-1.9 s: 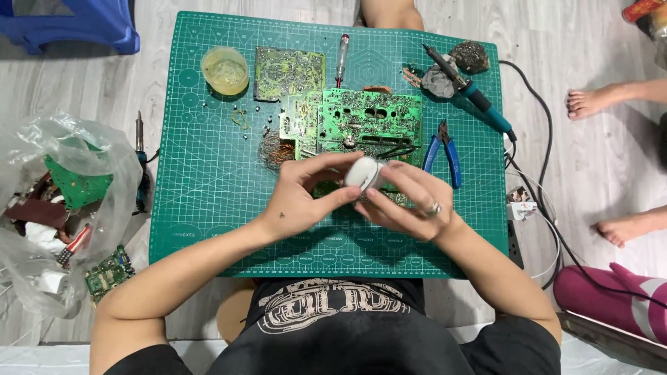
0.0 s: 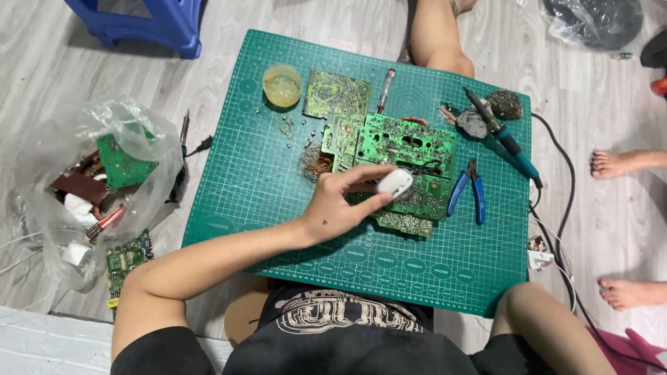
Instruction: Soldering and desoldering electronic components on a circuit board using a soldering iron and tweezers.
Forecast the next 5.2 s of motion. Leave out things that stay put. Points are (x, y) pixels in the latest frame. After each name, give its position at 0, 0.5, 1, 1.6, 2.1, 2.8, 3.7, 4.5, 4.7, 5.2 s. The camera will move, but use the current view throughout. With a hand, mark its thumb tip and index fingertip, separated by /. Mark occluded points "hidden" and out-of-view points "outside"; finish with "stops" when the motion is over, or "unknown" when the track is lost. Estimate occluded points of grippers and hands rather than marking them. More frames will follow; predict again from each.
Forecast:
white earbud: hidden hidden hidden hidden hidden hidden hidden (421, 181) (404, 187) hidden
left hand: (390, 196)/(394, 168) (392, 201)/(396, 172) (394, 203)/(399, 176) (388, 198)/(396, 165) (379, 180)/(387, 155) (382, 174)/(389, 154) (380, 175)/(387, 155) (380, 171)/(385, 156) (385, 179)/(390, 162) (387, 185)/(391, 169)

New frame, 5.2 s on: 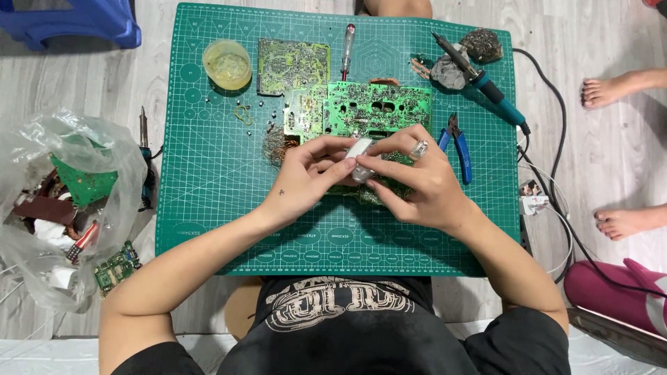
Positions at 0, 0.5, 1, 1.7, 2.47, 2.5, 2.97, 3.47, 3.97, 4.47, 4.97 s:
white earbud charging case: (361, 159) (358, 156) (361, 162) (368, 163) (371, 163) (372, 163) (376, 169) (508, 169) (566, 169) (552, 167) (555, 172)
left hand: (355, 160)/(359, 140) (343, 151)/(354, 136) (350, 157)/(358, 132) (347, 163)/(371, 146) (347, 161)/(368, 151) (347, 161)/(367, 151) (358, 180)/(374, 146) (354, 175)/(357, 157) (343, 162)/(342, 151) (342, 158)/(344, 149) (343, 158)/(346, 147)
right hand: (367, 173)/(359, 162) (362, 174)/(374, 154) (362, 174)/(415, 110) (359, 176)/(392, 147) (369, 168)/(378, 145) (368, 169)/(378, 146) (370, 182)/(388, 156) (628, 118)/(665, 109) (557, 175)/(572, 163) (548, 171)/(561, 173) (587, 160)/(576, 142)

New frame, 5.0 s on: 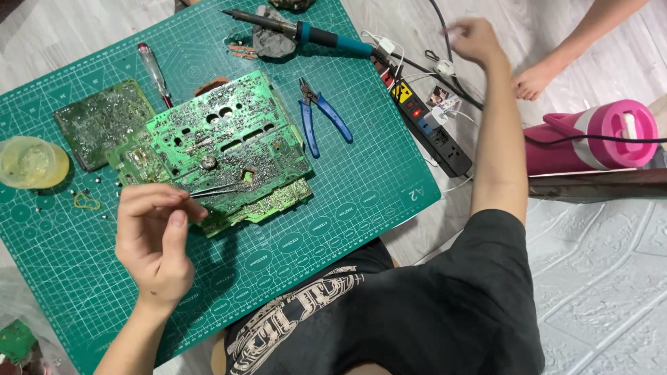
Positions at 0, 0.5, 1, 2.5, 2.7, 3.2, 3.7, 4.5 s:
curved metal tweezers: (212, 191) (212, 191) (212, 191) (213, 204) (216, 200) (184, 195) (191, 189) (180, 188)
left hand: (180, 212)/(175, 199) (188, 210)/(179, 195) (192, 210)/(183, 197) (205, 195)/(192, 206) (199, 195)/(198, 199) (164, 196)/(176, 191) (182, 189)/(182, 196) (171, 192)/(172, 185)
right hand: (461, 50)/(444, 38) (396, 56)/(390, 43) (415, 14)/(410, 3) (286, 95)/(266, 99) (286, 95)/(267, 98) (289, 90)/(267, 94) (289, 92)/(267, 96) (283, 95)/(262, 100)

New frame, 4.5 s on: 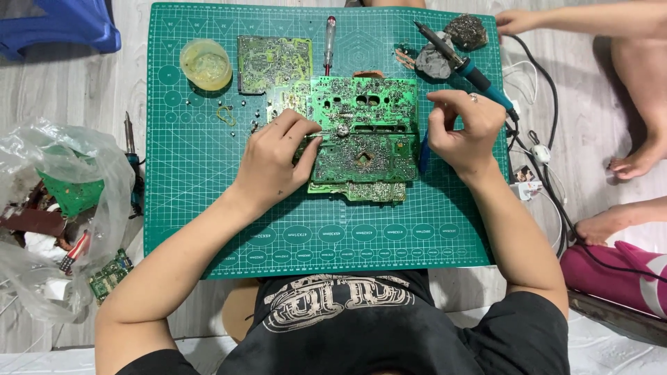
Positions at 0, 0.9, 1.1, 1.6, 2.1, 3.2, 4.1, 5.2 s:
curved metal tweezers: (324, 133) (329, 131) (327, 126) (324, 125) (327, 131) hidden (325, 134) (311, 112)
teal-handled soldering iron: (467, 69) (467, 69) (467, 69) (467, 69) (467, 69) (467, 69) (467, 69) (428, 83)
left hand: (316, 134)/(319, 128) (317, 133)/(325, 130) (316, 129)/(323, 125) (312, 126)/(320, 123) (316, 131)/(324, 128) (311, 135)/(324, 130) (309, 142)/(318, 125) (294, 122)/(300, 115)
right hand: (443, 101)/(426, 96) (443, 100)/(427, 96) (445, 99)/(429, 95) (443, 100)/(427, 95) (441, 101)/(426, 97) (441, 100)/(425, 96) (472, 85)/(466, 70) (450, 86)/(444, 66)

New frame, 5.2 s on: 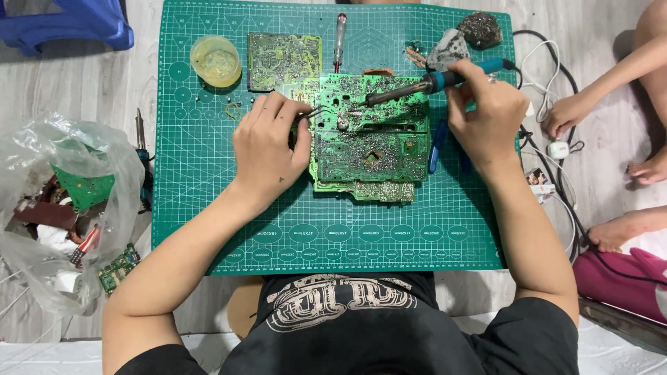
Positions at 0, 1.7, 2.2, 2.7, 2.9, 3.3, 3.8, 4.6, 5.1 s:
curved metal tweezers: (318, 109) (316, 153) (316, 153) (316, 153) (316, 153) (316, 153) (316, 153) (316, 153) (324, 150)
left hand: (301, 119)/(307, 112) outside/(243, 367) unknown
right hand: (457, 84)/(452, 63) (452, 87)/(457, 69) (447, 85)/(453, 65) stops

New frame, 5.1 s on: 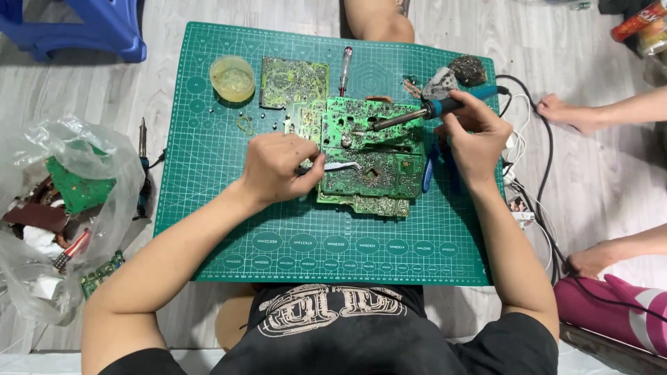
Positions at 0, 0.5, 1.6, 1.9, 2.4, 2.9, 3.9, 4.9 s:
curved metal tweezers: (333, 167) (336, 167) (344, 175) stops
teal-handled soldering iron: (435, 108) (421, 115) (449, 109) (448, 117) (458, 122) stops
left hand: (321, 155)/(308, 165) (333, 164)/(322, 166) (338, 174)/(331, 171) stops
right hand: (446, 116)/(450, 94) (438, 117)/(439, 98) (478, 94)/(475, 107) (470, 101)/(468, 109) (471, 100)/(472, 117) (469, 105)/(474, 122) (468, 106)/(473, 125) (475, 108)/(481, 121)

